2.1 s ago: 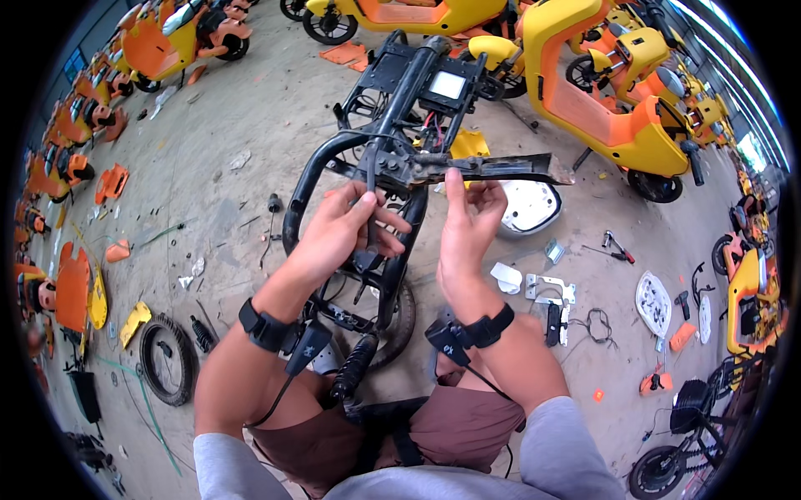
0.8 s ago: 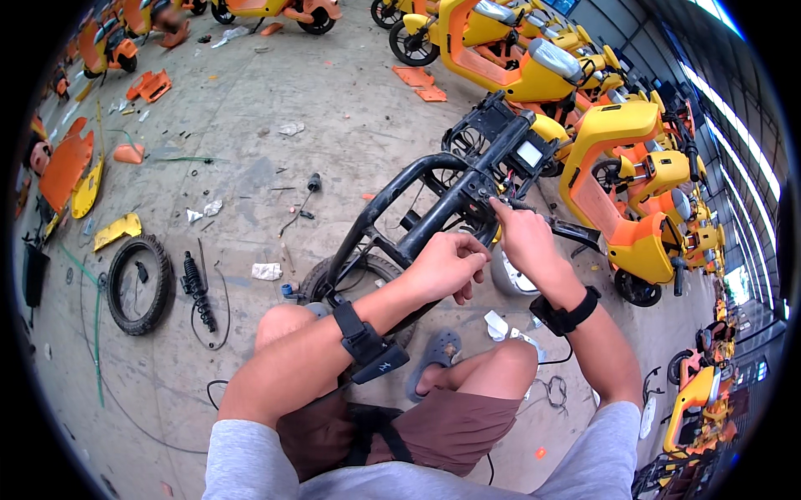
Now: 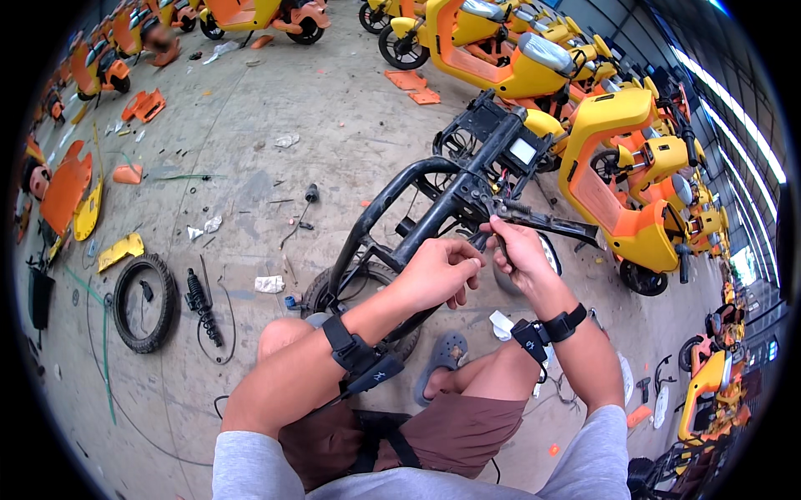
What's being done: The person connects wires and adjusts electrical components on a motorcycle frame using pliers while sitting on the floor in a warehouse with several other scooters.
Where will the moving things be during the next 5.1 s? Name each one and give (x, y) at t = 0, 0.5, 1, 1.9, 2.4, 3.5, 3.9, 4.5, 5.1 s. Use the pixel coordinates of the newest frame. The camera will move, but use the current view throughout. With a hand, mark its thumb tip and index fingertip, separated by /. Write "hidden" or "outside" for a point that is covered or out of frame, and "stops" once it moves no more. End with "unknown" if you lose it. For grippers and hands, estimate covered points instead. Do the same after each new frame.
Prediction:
dark metal combination wrench: (497, 231) (462, 216) (467, 219) (458, 213) (472, 237) (449, 194) (497, 233) (481, 226) (457, 216)
left hand: (478, 263)/(482, 267) (445, 221)/(453, 222) (441, 222)/(448, 227) (428, 209)/(436, 211) (433, 219)/(440, 221) (434, 218)/(443, 219) (438, 223)/(445, 226) (448, 230)/(456, 232) (441, 232)/(451, 233)
right hand: (496, 216)/(484, 229) (461, 209)/(436, 221) (468, 218)/(455, 226) (462, 209)/(440, 211) (476, 228)/(454, 236) (454, 187)/(430, 189) (500, 228)/(478, 240) (485, 217)/(463, 230) (465, 208)/(439, 209)

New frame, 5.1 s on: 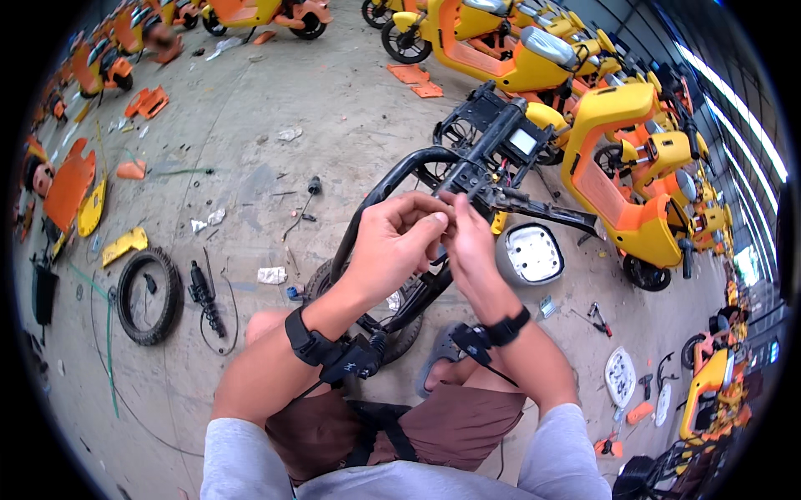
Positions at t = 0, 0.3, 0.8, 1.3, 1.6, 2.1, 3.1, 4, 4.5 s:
dark metal combination wrench: (461, 204) (507, 216) (484, 212) (444, 192) (469, 219) (479, 221) (493, 221) (464, 227) (498, 216)
right hand: (468, 196)/(443, 196) (507, 209)/(491, 227) (488, 204)/(468, 214) (444, 184)/(428, 188) (468, 219)/(454, 217) (486, 216)/(468, 236) (500, 216)/(484, 232) (467, 217)/(446, 222) (499, 207)/(483, 221)

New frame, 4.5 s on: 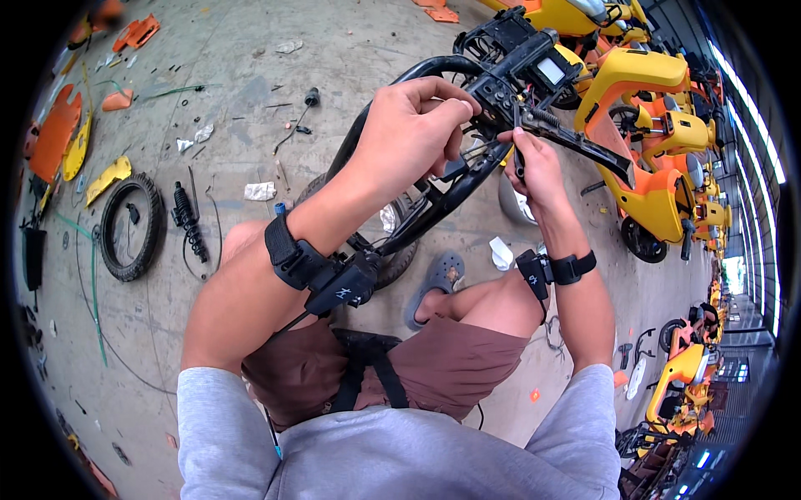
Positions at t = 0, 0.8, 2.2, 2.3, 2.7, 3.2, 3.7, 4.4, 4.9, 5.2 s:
dark metal combination wrench: (517, 137) (511, 139) (517, 144) (514, 142) (481, 131) (470, 126) (518, 144) (461, 110) (510, 142) (514, 141)
left hand: (467, 105)/(475, 113) (461, 104)/(470, 113) (465, 108)/(471, 115) (465, 106)/(472, 116) (457, 98)/(466, 104) (460, 107)/(468, 113) (462, 106)/(469, 114) (479, 120)/(486, 125) (475, 125)/(482, 134) (474, 126)/(479, 131)
right hand: (520, 128)/(500, 141) (513, 132)/(492, 146) (521, 138)/(500, 155) (516, 135)/(498, 154) (486, 124)/(463, 131) (471, 125)/(443, 133) (522, 139)/(502, 155) (455, 107)/(434, 110) (513, 140)/(493, 159) (515, 137)/(496, 155)

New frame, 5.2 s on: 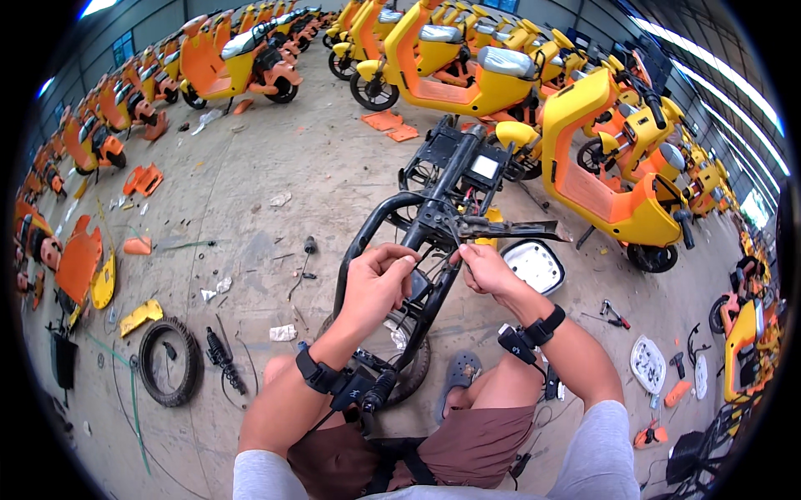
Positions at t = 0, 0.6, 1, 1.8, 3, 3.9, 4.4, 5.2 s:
dark metal combination wrench: (462, 247) (448, 253) (435, 258) (457, 249) (462, 255) (458, 252) (417, 243) (459, 253)
left hand: (408, 259)/(416, 260) (413, 256)/(422, 258) (405, 256)/(414, 256) (407, 259)/(415, 261) (405, 259)/(414, 260) (385, 257)/(394, 259) (389, 257)/(397, 256) (399, 259)/(408, 260)
right hand: (462, 245)/(452, 265) (413, 243)/(400, 250) (432, 253)/(419, 266) (457, 249)/(453, 270) (461, 250)/(449, 267) (458, 247)/(450, 267) (412, 241)/(401, 255) (457, 247)/(461, 271)

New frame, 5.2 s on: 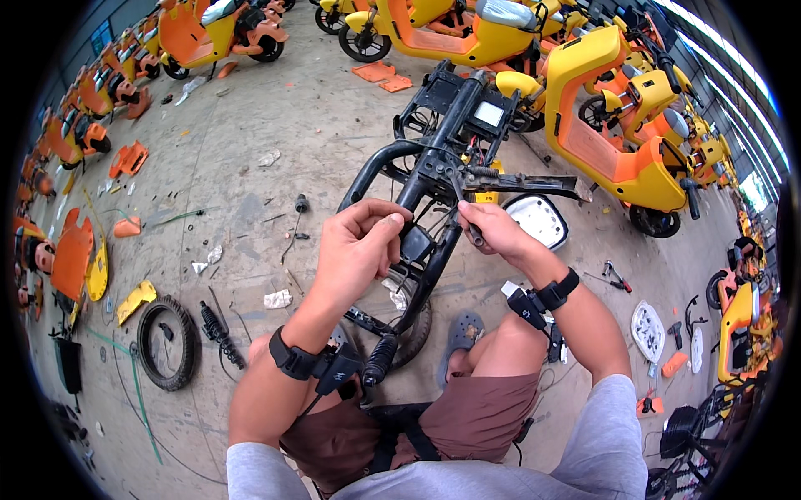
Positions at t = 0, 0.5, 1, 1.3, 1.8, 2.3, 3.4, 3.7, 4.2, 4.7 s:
dark metal combination wrench: (464, 207) (468, 207) (463, 210) (474, 205) (435, 204) (423, 209) (443, 222) (446, 211) (416, 191) (430, 205)
left hand: (398, 216)/(409, 216) (412, 220)/(423, 222) (418, 225)/(426, 228) (418, 228)/(426, 233) (410, 228)/(415, 228) (418, 206)/(411, 206) (449, 210)/(447, 224) (447, 193)/(452, 213) (424, 186)/(412, 207) (432, 190)/(438, 199)
right hand: (462, 201)/(466, 228) (463, 199)/(470, 227) (462, 201)/(467, 232) (475, 196)/(484, 226) (434, 201)/(417, 228) (404, 224)/(400, 233) (384, 299)/(383, 301) (386, 310)/(385, 310) stops

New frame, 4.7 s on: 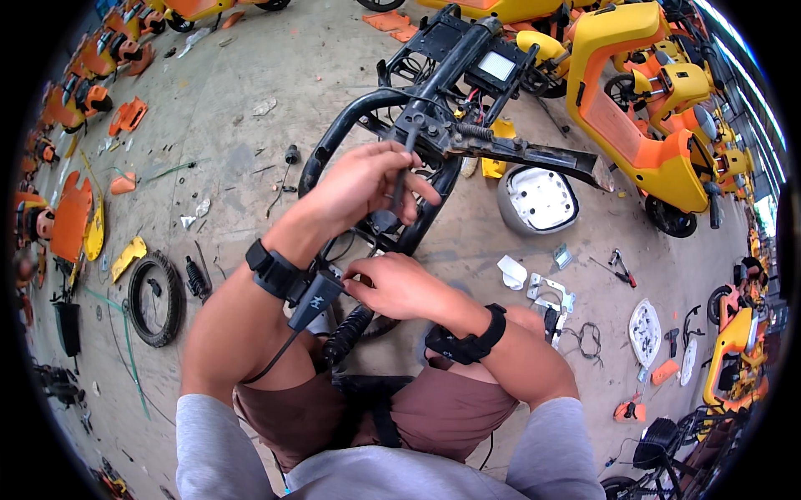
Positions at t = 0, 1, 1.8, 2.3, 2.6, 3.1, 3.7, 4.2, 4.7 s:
dark metal combination wrench: (404, 169) (434, 176) (420, 172) (402, 149) (386, 141) (422, 180) (414, 166) (386, 144) (398, 159)
left hand: (407, 150)/(416, 162) (437, 158)/(440, 178) (425, 145)/(431, 169) (414, 141)/(395, 173) (406, 134)/(389, 156) (428, 150)/(429, 172) (426, 145)/(419, 170) (405, 135)/(393, 157) (405, 140)/(408, 154)
right hand: (350, 284)/(352, 282) (361, 290)/(361, 281) (450, 234)/(449, 244) (496, 164)/(500, 153) (482, 170)/(500, 148) (481, 171)/(497, 140) (483, 171)/(491, 152) stops

